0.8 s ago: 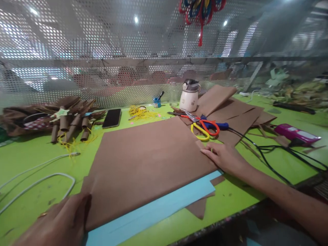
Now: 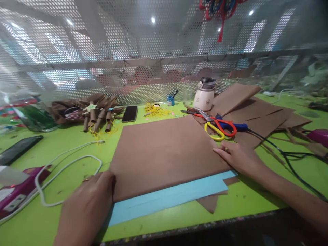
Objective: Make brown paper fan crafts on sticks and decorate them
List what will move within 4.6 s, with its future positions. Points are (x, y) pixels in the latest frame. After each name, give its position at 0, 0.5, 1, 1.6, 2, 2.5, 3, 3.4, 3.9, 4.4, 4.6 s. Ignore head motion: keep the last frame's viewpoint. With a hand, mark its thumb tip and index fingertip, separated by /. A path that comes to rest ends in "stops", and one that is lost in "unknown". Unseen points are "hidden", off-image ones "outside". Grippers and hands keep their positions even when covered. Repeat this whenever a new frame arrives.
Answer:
large brown paper sheet: (165, 154) (172, 155) (164, 154) (166, 154) (163, 153) (172, 157) (169, 157) (171, 163) (169, 161) (168, 161) (171, 163)
left hand: (109, 182)/(111, 187) (109, 184)/(110, 187) (110, 182)/(110, 187) (124, 182)/(130, 173) (152, 182)/(140, 172) (162, 190)/(171, 181) (169, 189)/(168, 183) (180, 231)/(180, 202) (179, 226)/(176, 197) (121, 230)/(123, 197) (116, 235)/(119, 203)
right hand: (216, 149)/(224, 154) (216, 153)/(225, 157) (218, 151)/(224, 153) (215, 155)/(209, 155) (193, 167)/(205, 159) (171, 201)/(167, 183) (175, 231)/(169, 191) (180, 228)/(170, 189) (221, 206)/(212, 177) (237, 191)/(230, 172) (235, 190)/(229, 173)

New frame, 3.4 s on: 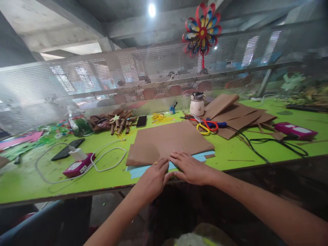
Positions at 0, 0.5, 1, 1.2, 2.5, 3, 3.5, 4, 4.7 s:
dark-handled knife: (188, 118) (188, 118) (188, 118) (188, 118) (188, 118) (188, 118) (187, 115) (185, 104) (215, 137)
left hand: (173, 173)/(174, 163) (172, 173)/(172, 162) (142, 177)/(141, 165) (140, 178)/(139, 167) (183, 145)/(182, 142) (182, 147)/(182, 139) (182, 148)/(182, 140) (182, 149)/(181, 139) (178, 144)/(178, 140)
right hand: (173, 174)/(169, 159) (199, 166)/(196, 154) (209, 158)/(208, 151) (211, 160)/(209, 152) (215, 153)/(212, 151) (189, 115)/(191, 115) (185, 115)/(186, 114) (187, 109)/(186, 107) (214, 140)/(209, 138)

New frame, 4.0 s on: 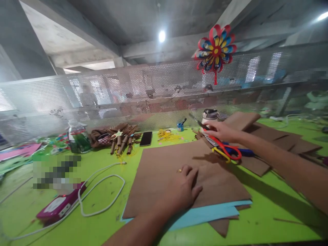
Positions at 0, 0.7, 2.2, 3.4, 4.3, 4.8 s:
dark-handled knife: (201, 124) (246, 172) (267, 187) (272, 197) (268, 196) (268, 197)
left hand: (202, 188)/(199, 171) (195, 179)/(194, 172) (209, 190)/(206, 173) (209, 192)/(204, 174) (229, 188)/(224, 183) (230, 187)/(231, 180)
right hand: (205, 131)/(203, 127) (247, 179)/(237, 173) (278, 197)/(258, 186) (286, 208)/(267, 195) (277, 205)/(260, 192) (282, 208)/(264, 196)

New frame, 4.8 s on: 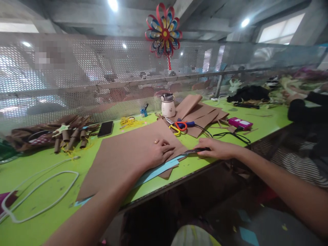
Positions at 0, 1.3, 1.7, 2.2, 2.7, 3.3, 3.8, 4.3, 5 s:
dark-handled knife: (195, 151) (189, 154) (189, 155) (185, 158) (179, 161) (176, 162) (178, 159) (177, 160) (174, 162)
left hand: (173, 152)/(176, 148) (174, 153)/(178, 151) (174, 152)/(176, 151) (173, 151)/(174, 152) (172, 151)/(173, 154) (171, 149)/(172, 150) (167, 154)/(168, 155) (149, 168)/(154, 165) (148, 169)/(156, 163)
right hand: (199, 154)/(193, 151) (193, 157)/(190, 156) (193, 159)/(190, 157) (188, 162)/(188, 162) (182, 165)/(182, 165) (179, 167)/(177, 166) (184, 165)/(182, 162) (183, 164)/(182, 158) (182, 166)/(184, 163)

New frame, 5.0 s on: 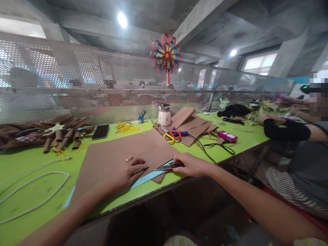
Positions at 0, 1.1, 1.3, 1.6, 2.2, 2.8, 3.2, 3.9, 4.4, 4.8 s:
large brown paper sheet: (122, 157) (128, 158) (128, 158) (128, 159) (128, 159) (128, 156) (128, 157) (128, 153) (133, 159) (138, 160)
dark-handled knife: (168, 167) (161, 172) (159, 176) (158, 173) (153, 176) (152, 174) (148, 175) (146, 179) (143, 182) (137, 185)
left hand: (143, 172)/(150, 167) (144, 170)/(151, 167) (144, 170)/(150, 167) (144, 171)/(151, 167) (144, 170)/(151, 167) (144, 169)/(150, 165) (142, 168)/(147, 165) (142, 169)/(148, 166) (142, 169)/(147, 166) (138, 168)/(140, 164)
right hand: (176, 170)/(177, 168) (166, 175)/(169, 173) (166, 176)/(170, 174) (164, 177)/(167, 175) (160, 178)/(163, 176) (160, 179)/(163, 176) (155, 179)/(158, 176) (149, 182)/(153, 179) (147, 184)/(151, 181) (142, 188)/(145, 183)

